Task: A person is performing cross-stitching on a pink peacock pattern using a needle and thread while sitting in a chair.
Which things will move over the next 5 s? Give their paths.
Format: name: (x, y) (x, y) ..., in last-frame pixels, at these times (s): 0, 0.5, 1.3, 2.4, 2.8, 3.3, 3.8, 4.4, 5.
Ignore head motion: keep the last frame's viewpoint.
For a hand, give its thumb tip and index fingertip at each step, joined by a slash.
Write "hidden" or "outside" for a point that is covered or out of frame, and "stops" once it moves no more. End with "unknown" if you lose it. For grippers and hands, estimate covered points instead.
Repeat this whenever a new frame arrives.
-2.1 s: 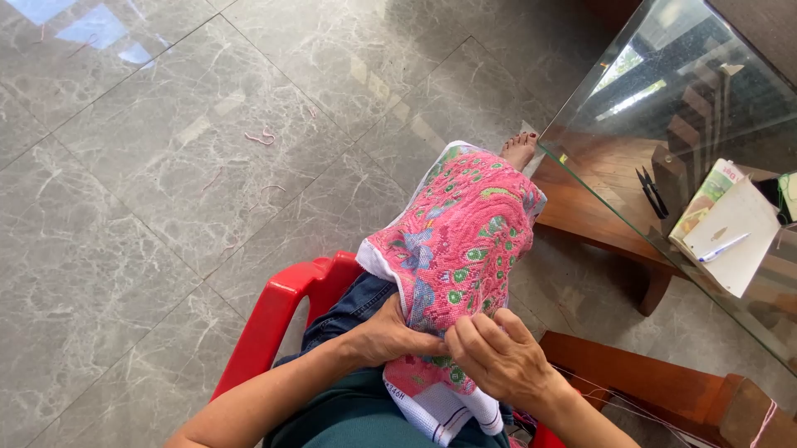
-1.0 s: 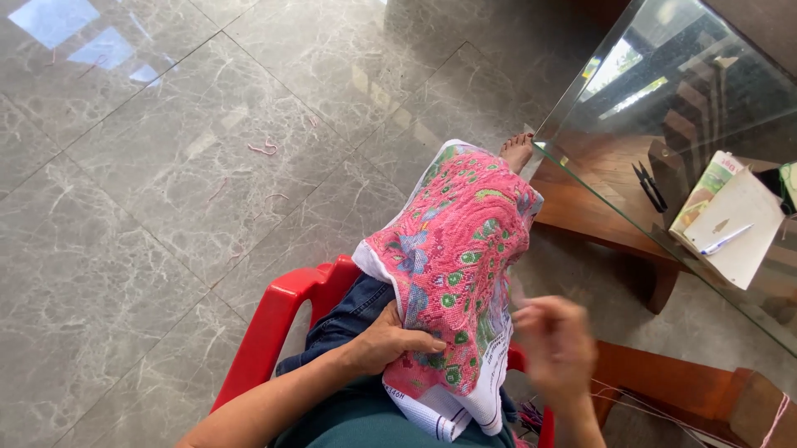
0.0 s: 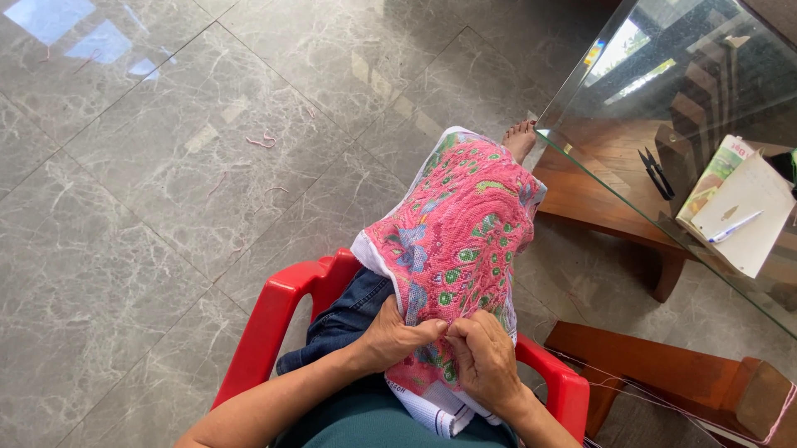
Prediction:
needle with pink thread: (447, 333) (470, 324) (450, 327) (445, 330) (495, 427) (514, 377) (455, 329) stops
left hand: (445, 320)/(444, 296) (446, 327)/(449, 306) (445, 330)/(451, 305) (454, 341)/(454, 312) (450, 344)/(449, 309) (450, 342)/(449, 311) (449, 340)/(452, 316) (451, 340)/(454, 309) (446, 330)/(450, 309)
right hand: (452, 334)/(453, 336) (476, 329)/(473, 323) (466, 330)/(454, 318) (455, 338)/(447, 326) (468, 427)/(489, 435) (538, 414)/(536, 411) (471, 334)/(462, 321) (469, 329)/(454, 322) (460, 322)/(457, 325)

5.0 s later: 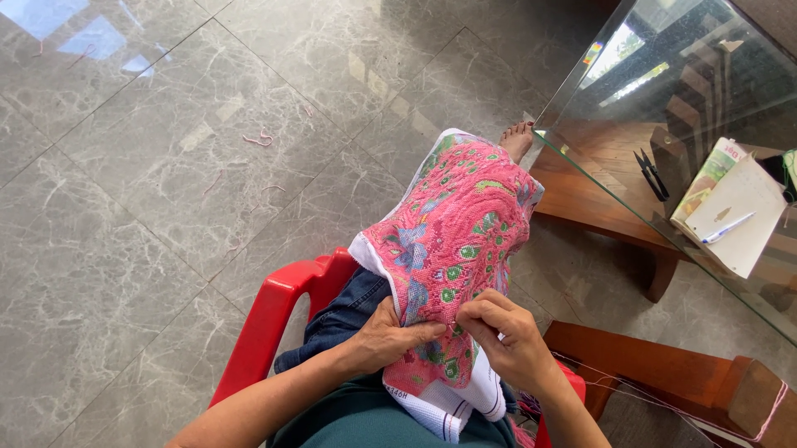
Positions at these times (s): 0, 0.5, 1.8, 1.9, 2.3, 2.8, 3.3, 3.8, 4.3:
needle with pink thread: (455, 322) (451, 323) (518, 329) (456, 342) (455, 328) stops
left hand: (446, 328)/(450, 308) (446, 327)/(449, 305) (448, 332)/(452, 307) (446, 331)/(452, 307) (446, 330)/(452, 305) (449, 333)/(455, 308) (445, 333)/(455, 306) (444, 334)/(452, 303) (448, 346)/(459, 305)
right hand: (460, 321)/(457, 323) (458, 321)/(454, 322) (541, 335)/(537, 335) (479, 344)/(471, 338) (471, 335)/(462, 321) (477, 332)/(460, 324) (463, 327)/(457, 327) (459, 328)/(458, 330) (459, 335)/(461, 321)

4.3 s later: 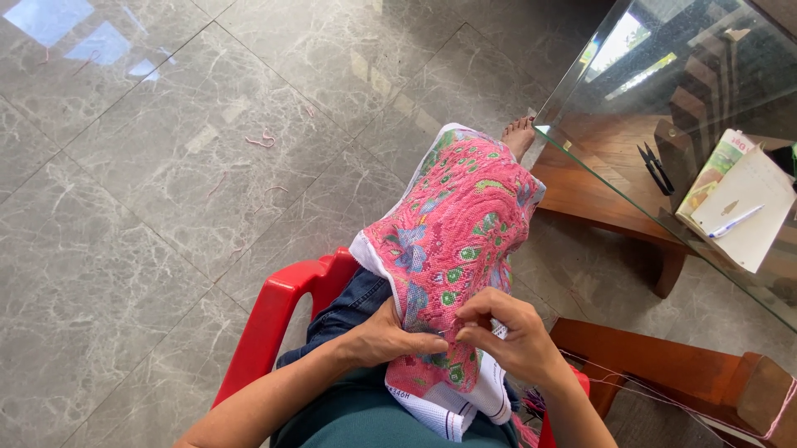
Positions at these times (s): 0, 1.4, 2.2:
right hand: (458, 333)/(460, 319) (541, 429)/(544, 435) (471, 340)/(459, 328)

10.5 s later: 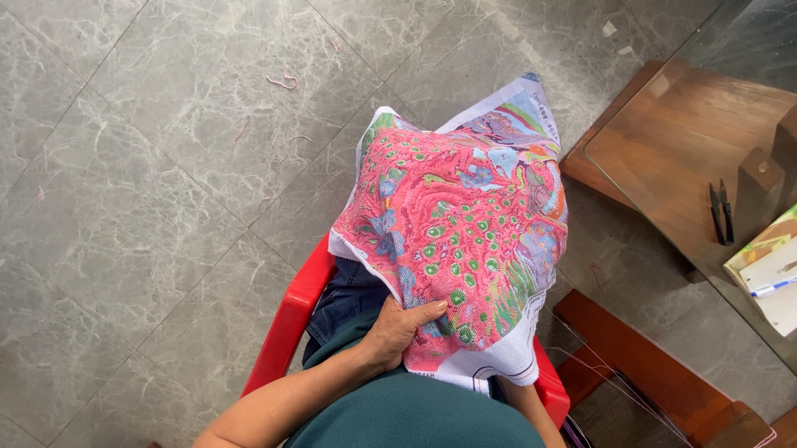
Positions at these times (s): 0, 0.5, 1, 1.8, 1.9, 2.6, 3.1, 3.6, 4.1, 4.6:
needle with pink thread: hidden hidden hidden (434, 302) (473, 283) (495, 286) (437, 304) stops
left hand: (446, 305)/(446, 281) (447, 307)/(444, 277) (453, 321)/(450, 282) (437, 318)/(434, 280) (437, 321)/(429, 274) (430, 310)/(426, 270) (430, 308)/(429, 268) (431, 308)/(432, 272) (435, 311)/(434, 277) (440, 307)/(443, 286)

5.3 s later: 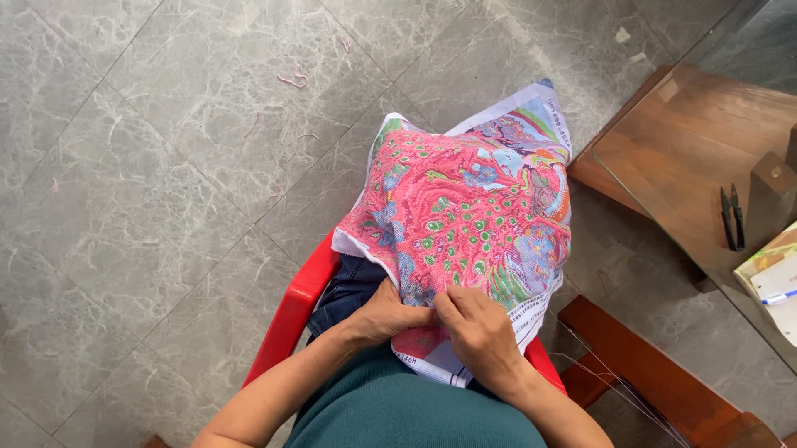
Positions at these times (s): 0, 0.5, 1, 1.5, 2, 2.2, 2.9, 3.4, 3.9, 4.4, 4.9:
needle with pink thread: (437, 299) (436, 297) (427, 289) (422, 317) (570, 433) (527, 365) (442, 302) stops
left hand: (446, 313)/(445, 283) (433, 278)/(438, 274) (432, 277)/(429, 270) (427, 263)/(430, 249) (439, 277)/(437, 251) (441, 309)/(444, 272) (439, 312)/(436, 274) (438, 312)/(435, 269) (440, 313)/(437, 276) (435, 302)/(439, 270) (435, 303)/(442, 276)
right hand: (449, 298)/(440, 300) (445, 315)/(440, 297) (434, 301)/(423, 298) (427, 323)/(422, 323) outside (556, 381)/(544, 384) (455, 307)/(448, 298) (461, 307)/(448, 298) (456, 306)/(446, 301) (450, 305)/(446, 305) (450, 300)/(444, 302)

